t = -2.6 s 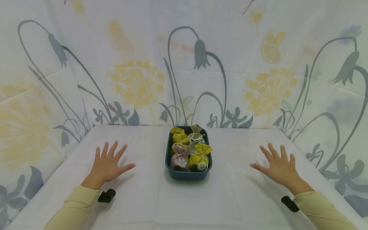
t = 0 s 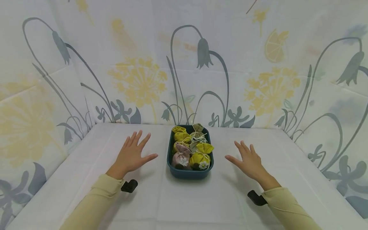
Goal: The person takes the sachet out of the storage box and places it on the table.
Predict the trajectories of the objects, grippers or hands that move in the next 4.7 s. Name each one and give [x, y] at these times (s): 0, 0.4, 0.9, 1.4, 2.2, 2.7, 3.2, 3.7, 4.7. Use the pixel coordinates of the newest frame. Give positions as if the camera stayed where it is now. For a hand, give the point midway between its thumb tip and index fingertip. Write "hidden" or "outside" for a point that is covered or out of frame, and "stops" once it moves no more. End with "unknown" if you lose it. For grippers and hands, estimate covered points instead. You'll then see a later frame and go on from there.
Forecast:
left hand: [155, 145] [161, 142] [168, 141] [175, 141] [182, 146] [185, 148] [183, 147] [183, 146] [182, 141]
right hand: [232, 148] [228, 147] [222, 145] [216, 144] [209, 148] [211, 150] [213, 151] [214, 154] [215, 155]

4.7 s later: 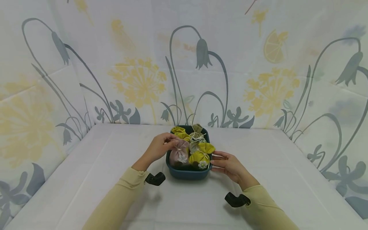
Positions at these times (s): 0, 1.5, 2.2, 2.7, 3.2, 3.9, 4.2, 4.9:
pink drawstring sachet: [179, 154] [164, 130] [157, 124] [155, 130] [156, 135] [156, 136] [152, 134] [152, 134]
left hand: [181, 141] [163, 115] [155, 111] [153, 118] [154, 124] [152, 124] [152, 124] [167, 130]

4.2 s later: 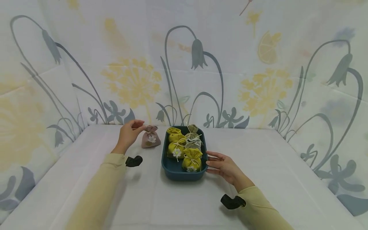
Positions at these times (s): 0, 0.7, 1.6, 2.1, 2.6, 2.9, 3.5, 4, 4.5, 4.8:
yellow drawstring sachet: [192, 161] [192, 161] [192, 161] [192, 161] [192, 161] [192, 161] [189, 159] [185, 151] [179, 144] [173, 139]
left hand: [147, 125] [163, 131] [181, 139] [189, 145] [193, 151] [192, 151] [191, 146] [186, 137] [179, 128] [172, 123]

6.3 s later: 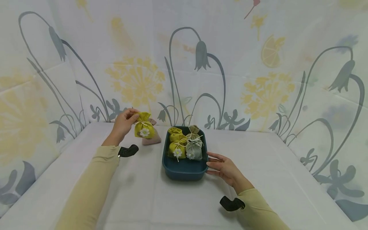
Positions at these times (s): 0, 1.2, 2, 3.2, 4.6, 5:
yellow drawstring sachet: [144, 127] [133, 131] [132, 134] stops
left hand: [141, 114] [131, 119] [127, 121] [141, 130] [179, 128] [189, 132]

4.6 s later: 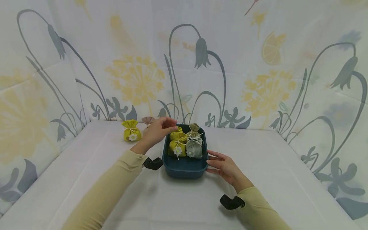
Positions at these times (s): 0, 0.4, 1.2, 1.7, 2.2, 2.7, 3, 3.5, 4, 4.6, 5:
pale gray-green drawstring sachet: [194, 147] [194, 147] [194, 147] [194, 147] [194, 147] [195, 143] [196, 141] [192, 137] [183, 134] [166, 128] [156, 127]
left hand: [179, 126] [189, 130] [197, 139] [197, 139] [197, 137] [197, 131] [197, 129] [193, 124] [183, 121] [166, 116] [156, 116]

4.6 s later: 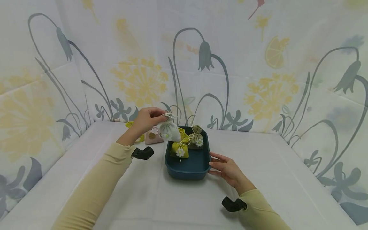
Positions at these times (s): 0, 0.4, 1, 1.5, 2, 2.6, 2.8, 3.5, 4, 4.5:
pale gray-green drawstring sachet: [170, 129] [160, 128] [155, 134] [154, 140] [154, 141] [155, 150] stops
left hand: [169, 117] [160, 117] [154, 125] [152, 130] [154, 130] [156, 127] [159, 127] [169, 128] [176, 129] [181, 130]

